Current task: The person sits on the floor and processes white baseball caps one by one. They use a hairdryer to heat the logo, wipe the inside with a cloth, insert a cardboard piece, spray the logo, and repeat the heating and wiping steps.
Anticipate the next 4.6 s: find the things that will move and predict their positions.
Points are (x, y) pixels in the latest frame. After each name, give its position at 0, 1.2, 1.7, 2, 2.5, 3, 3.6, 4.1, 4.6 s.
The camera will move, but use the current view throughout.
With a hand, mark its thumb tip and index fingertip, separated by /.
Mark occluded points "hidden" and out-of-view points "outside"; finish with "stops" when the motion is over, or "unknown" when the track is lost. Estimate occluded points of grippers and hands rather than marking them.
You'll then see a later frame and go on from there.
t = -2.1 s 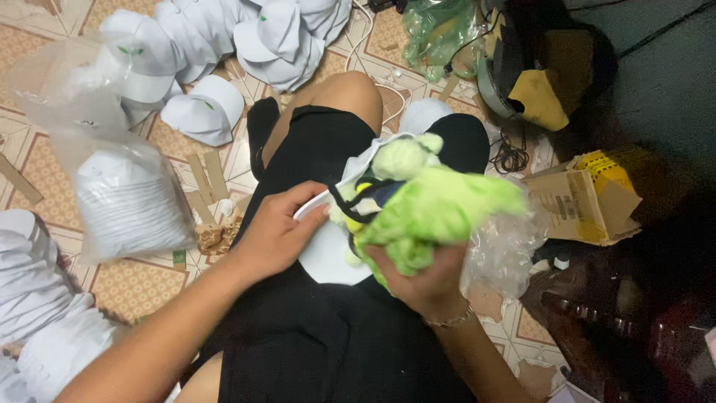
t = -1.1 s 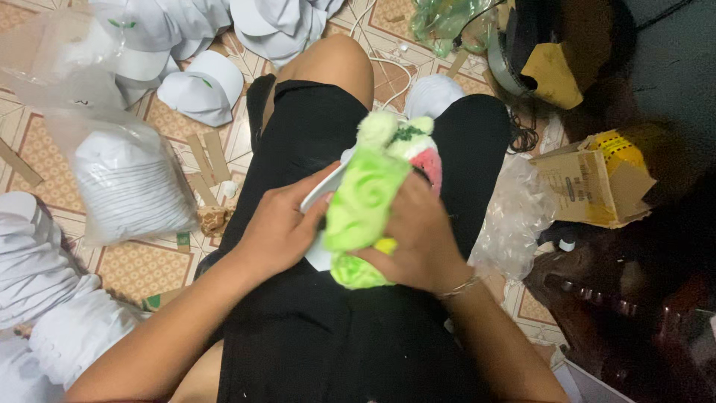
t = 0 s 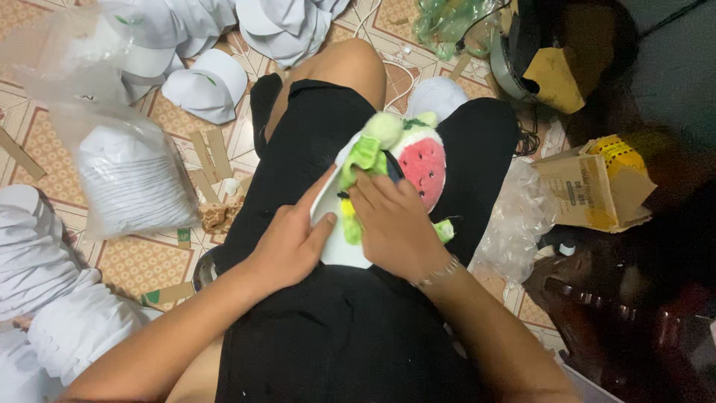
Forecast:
white baseball cap with green sprout logo: (341, 201) (370, 174) (377, 187) (339, 184) (337, 177) (381, 203) (377, 210) (377, 238) (316, 208)
green and pink watermelon plush toy: (401, 174) (419, 148) (439, 169) (397, 174) (386, 176) (439, 163) (443, 192) (446, 221) (371, 214)
left hand: (331, 221)/(333, 167) (379, 253)/(366, 157) (356, 257)/(370, 167) (321, 252)/(320, 164) (336, 236)/(321, 156) (370, 288)/(377, 203) (369, 279)/(419, 258) (344, 303)/(367, 286) (313, 221)/(316, 183)
right hand: (364, 219)/(353, 191) (370, 219)/(375, 201) (379, 236)/(375, 225) (344, 231)/(341, 225) (374, 237)/(365, 223) (361, 238)/(361, 231) (375, 271)/(375, 261) (404, 251)/(415, 231) (344, 254)/(345, 218)

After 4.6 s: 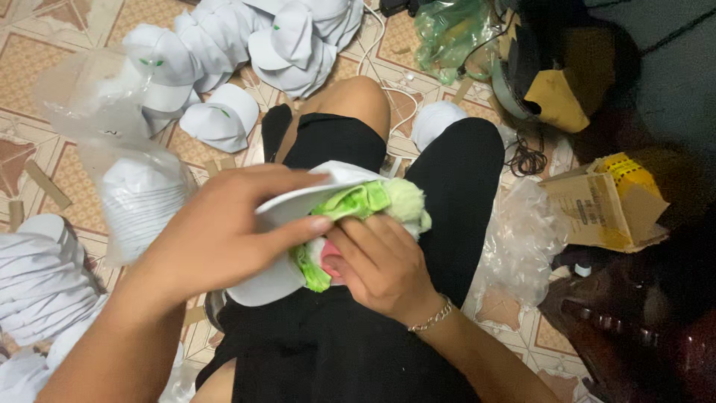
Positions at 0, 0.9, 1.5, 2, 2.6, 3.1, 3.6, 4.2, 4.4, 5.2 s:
white baseball cap with green sprout logo: (308, 218) (370, 254) (414, 122) (394, 6) outside outside outside outside outside outside
green and pink watermelon plush toy: (360, 224) (441, 242) hidden hidden hidden hidden hidden hidden hidden hidden
white handheld dryer: hidden hidden hidden (371, 127) (325, 155) (387, 99) (540, 13) (484, 34) (463, 37) (451, 50)
left hand: (302, 230)/(308, 194) (382, 366)/(392, 312) (356, 218)/(379, 166) (353, 50)/(373, 16) outside outside (322, 3)/outside (340, 21)/outside (348, 35)/(373, 13) (343, 49)/(362, 22)
right hand: (336, 263)/(335, 228) (445, 273)/(410, 271) (478, 158)/(447, 141) (456, 86)/(431, 94) (342, 174)/(350, 156) (379, 134)/(402, 115) (496, 74)/(478, 95) (437, 82)/(436, 102) (423, 75)/(418, 88) (416, 83)/(411, 96)

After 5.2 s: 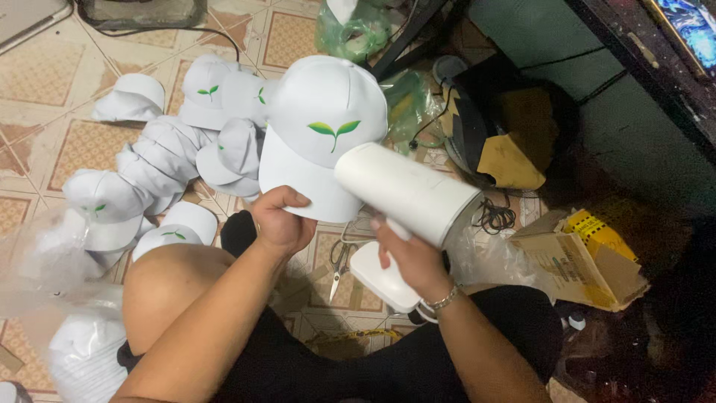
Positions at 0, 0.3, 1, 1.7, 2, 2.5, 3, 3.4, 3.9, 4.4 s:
white baseball cap with green sprout logo: (323, 137) (325, 141) (332, 155) (328, 155) (330, 161) (331, 174) (332, 185) (353, 172) (361, 160) (377, 176)
green and pink watermelon plush toy: hidden hidden hidden hidden hidden hidden hidden (328, 154) (332, 142) (350, 150)
white handheld dryer: (404, 208) (399, 217) (430, 195) (436, 193) (456, 185) (457, 195) (460, 202) (446, 191) (445, 191) (457, 177)
left hand: (298, 198)/(312, 164) (297, 198)/(310, 167) (300, 203)/(314, 180) (292, 202)/(313, 173) (286, 205)/(313, 180) (282, 210)/(302, 196) (288, 224)/(297, 222) (334, 234)/(348, 208) (329, 237)/(361, 186) (317, 245)/(364, 195)
right hand: (378, 217)/(376, 224) (379, 222)/(380, 240) (398, 213)/(397, 218) (395, 212)/(398, 217) (420, 217)/(420, 211) (433, 221)/(437, 214) (438, 234)/(447, 225) (421, 218)/(426, 203) (423, 220)/(433, 221) (441, 212)/(447, 202)

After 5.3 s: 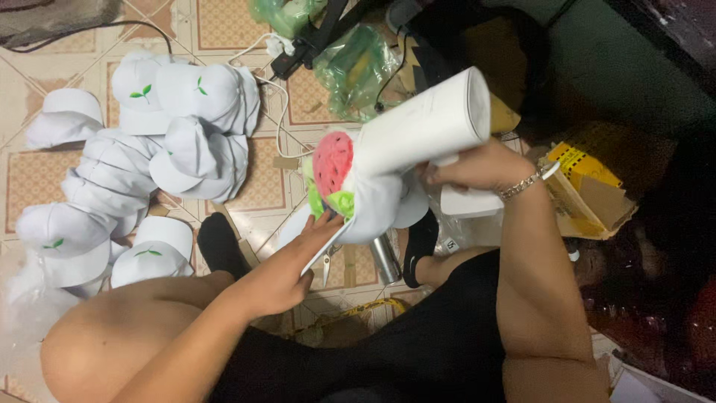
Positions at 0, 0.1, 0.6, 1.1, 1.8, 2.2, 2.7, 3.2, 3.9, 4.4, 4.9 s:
white baseball cap with green sprout logo: (367, 201) (366, 199) (356, 187) (338, 190) (287, 162) (275, 153) (278, 158) (282, 168) (285, 169) (270, 162) (269, 149)
green and pink watermelon plush toy: (330, 170) (331, 167) (322, 162) (310, 164) (355, 182) (354, 183) (353, 183) (355, 196) (354, 198) (349, 184) (345, 169)
white handheld dryer: (430, 132) (433, 135) (440, 130) (434, 166) (478, 124) (418, 164) (425, 152) (431, 150) (442, 124) (415, 163) (419, 141)
left hand: (301, 273)/(344, 217) (299, 273)/(344, 217) (299, 271)/(335, 210) (293, 281)/(322, 211) (214, 226)/(253, 170) (199, 225)/(242, 170) (204, 222)/(248, 168) (206, 226)/(250, 175) (202, 225)/(248, 174) (191, 225)/(236, 168) (199, 223)/(238, 173)
right hand: (430, 175)/(425, 163) (432, 179)/(427, 166) (442, 188)/(437, 174) (433, 204)/(424, 175) (434, 155)/(439, 160) (390, 195)/(398, 205) (394, 187)/(398, 185) (407, 181)/(413, 185) (419, 178)/(414, 169) (397, 190)/(391, 178) (390, 184)/(386, 179)

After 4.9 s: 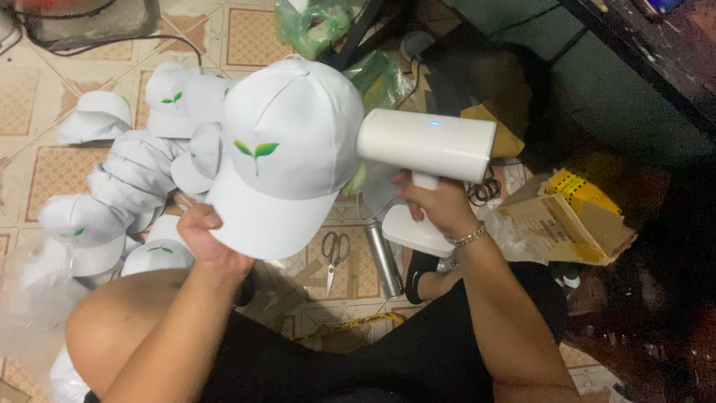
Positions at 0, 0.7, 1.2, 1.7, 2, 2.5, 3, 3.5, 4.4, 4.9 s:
white baseball cap with green sprout logo: (286, 157) (286, 157) (280, 155) (277, 151) (278, 149) (277, 152) (271, 146) (284, 157) (271, 152) (237, 140)
white handheld dryer: (425, 158) (388, 181) (382, 179) (373, 174) (380, 166) (364, 189) (378, 176) (374, 188) (371, 183) (376, 149)
left hand: (216, 220)/(256, 177) (267, 215)/(285, 174) (266, 214)/(280, 172) (259, 211)/(275, 164) (258, 211)/(278, 165) (256, 211)/(277, 165) (250, 213)/(272, 163) (267, 213)/(284, 178) (256, 213)/(274, 175) (206, 209)/(219, 155)
right hand: (396, 197)/(393, 192) (380, 206)/(381, 200) (368, 203)/(379, 221) (366, 207)/(363, 200) (361, 196)/(360, 189) (361, 197)/(370, 179) (357, 212)/(354, 204) (360, 207)/(360, 204) (360, 215)/(373, 239) (357, 181)/(365, 191)

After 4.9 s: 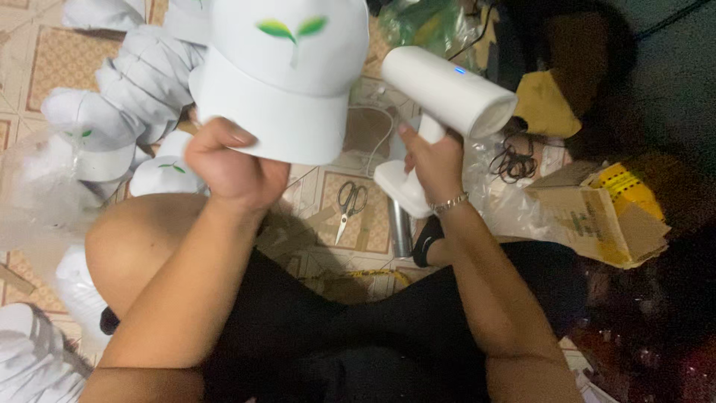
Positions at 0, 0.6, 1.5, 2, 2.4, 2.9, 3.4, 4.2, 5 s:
white baseball cap with green sprout logo: (285, 62) (257, 28) (296, 47) (328, 52) (352, 82) (348, 221) (348, 262) (348, 271) (352, 223)
green and pink watermelon plush toy: hidden (344, 52) (375, 73) hidden hidden hidden hidden hidden (297, 204)
white handheld dryer: (443, 106) (351, 127) (347, 168) (347, 168) (347, 168) hidden hidden hidden hidden
silver spray can: (401, 229) (401, 229) (413, 161) (405, 181) outside outside hidden hidden hidden
left hand: (239, 139)/(260, 76) (193, 77)/(230, 39) (262, 115)/(272, 54) (282, 101)/(302, 54) (318, 131)/(335, 85) (319, 285)/(324, 225) (310, 325)/(326, 258) (307, 337)/(323, 260) (347, 289)/(349, 267)
right hand: (398, 137)/(404, 150) (339, 158)/(347, 137) (394, 186)/(411, 180) (380, 204)/(402, 170) (521, 243)/(511, 196) (513, 338)/(514, 269) (445, 314)/(506, 284) (410, 320)/(430, 293) (416, 292)/(442, 258)

